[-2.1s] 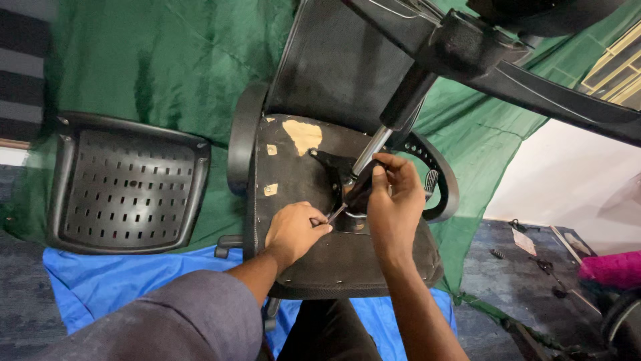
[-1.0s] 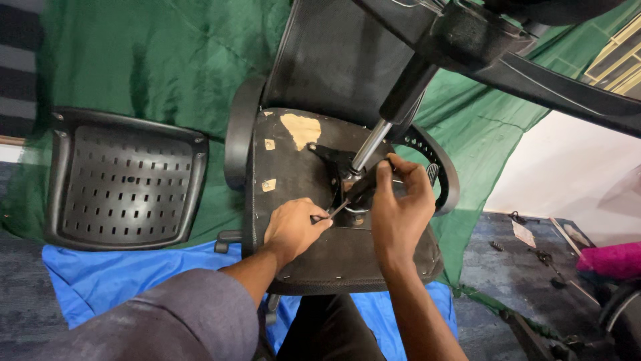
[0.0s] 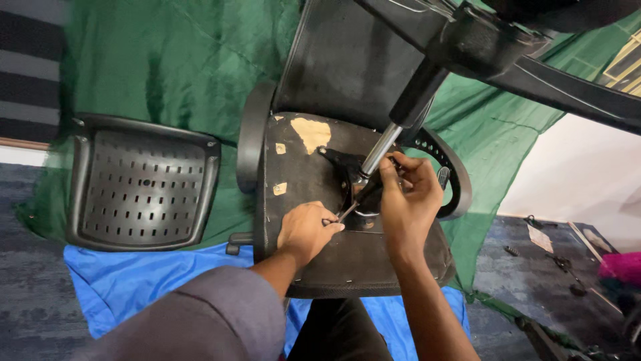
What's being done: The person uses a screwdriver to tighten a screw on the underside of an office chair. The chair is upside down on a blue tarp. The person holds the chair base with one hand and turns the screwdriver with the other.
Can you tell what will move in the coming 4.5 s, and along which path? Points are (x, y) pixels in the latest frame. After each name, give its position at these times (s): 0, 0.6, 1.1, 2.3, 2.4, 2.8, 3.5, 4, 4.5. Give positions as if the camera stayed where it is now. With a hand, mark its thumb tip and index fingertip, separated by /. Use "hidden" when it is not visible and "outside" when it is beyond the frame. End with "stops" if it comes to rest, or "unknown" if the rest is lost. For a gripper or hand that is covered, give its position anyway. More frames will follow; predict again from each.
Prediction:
right hand: (384, 159)/(392, 160) (379, 164)/(380, 155) (380, 158)/(385, 152) (369, 162)/(382, 168) (375, 159)/(381, 158) (372, 159)/(378, 156) (373, 163)/(385, 166) (384, 161)/(386, 159) (374, 163)/(375, 154)

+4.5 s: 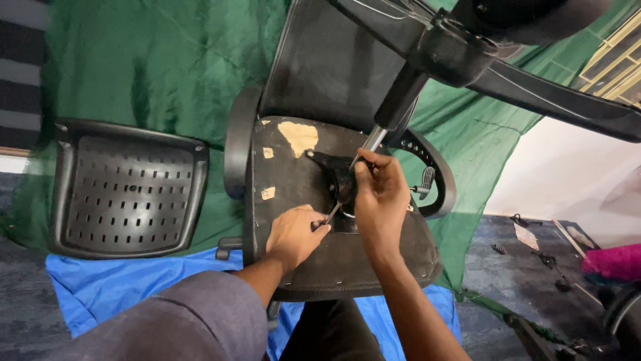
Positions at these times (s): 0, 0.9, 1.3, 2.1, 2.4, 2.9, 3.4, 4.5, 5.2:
black-handled screwdriver: (347, 192) (347, 192) (342, 190) (362, 187) (392, 194) (405, 205) (382, 210) (376, 210) (384, 214)
black office chair: (344, 173) (344, 173) (344, 173) (344, 173) (329, 175) (320, 171) (317, 172) (311, 176) (317, 169)
left hand: (327, 227)/(325, 224) (333, 229)/(327, 224) (333, 228)/(326, 225) (334, 230)/(330, 218) (302, 222)/(300, 211) (343, 295)/(341, 248) (359, 245)/(357, 240) (354, 238)/(351, 240) (357, 238)/(351, 241)
right hand: (360, 164)/(360, 156) (351, 166)/(362, 159) (344, 166)/(351, 154) (384, 153)/(390, 144) (429, 162)/(436, 153) (441, 180)/(444, 169) (408, 189)/(409, 172) (389, 183)/(396, 178) (404, 184)/(415, 186)

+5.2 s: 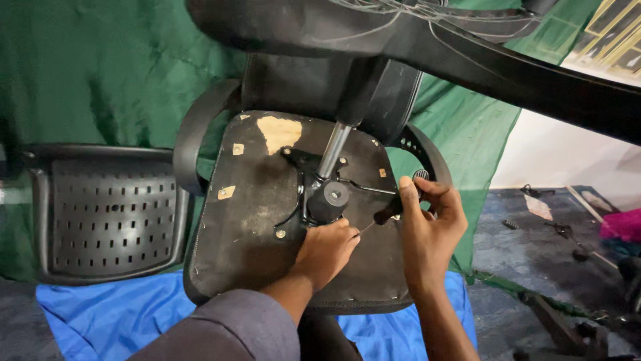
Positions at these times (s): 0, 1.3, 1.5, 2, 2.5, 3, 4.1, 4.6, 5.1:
right hand: (407, 184)/(417, 184) (404, 181)/(408, 180) (405, 188)/(412, 176) (418, 192)/(425, 183) (403, 175)/(407, 170) (422, 182)/(420, 180) (410, 182)/(416, 181) (410, 182)/(413, 184) (419, 182)/(419, 181)

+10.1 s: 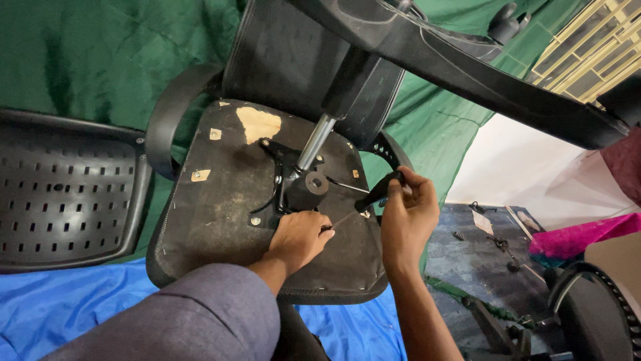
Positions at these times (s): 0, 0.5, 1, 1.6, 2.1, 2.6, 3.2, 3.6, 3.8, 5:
right hand: (395, 175)/(399, 169) (396, 172)/(396, 170) (396, 172)/(395, 170) (387, 172)/(394, 177) (390, 171)/(392, 176) (391, 171)/(395, 173) (390, 171)/(394, 173) (384, 167)/(391, 171) (396, 171)/(397, 169) (394, 176)/(393, 180)

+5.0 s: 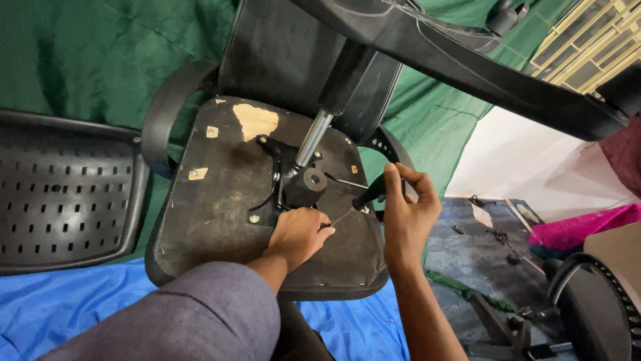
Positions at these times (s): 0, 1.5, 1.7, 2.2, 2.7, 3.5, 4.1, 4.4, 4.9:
right hand: (393, 173)/(392, 177) (391, 166)/(392, 165) (386, 163)/(390, 169) (387, 165)/(392, 168) (391, 167)/(393, 165) (385, 161)/(393, 175) (383, 163)/(388, 167) (388, 168)/(387, 167) (390, 171)/(396, 174)

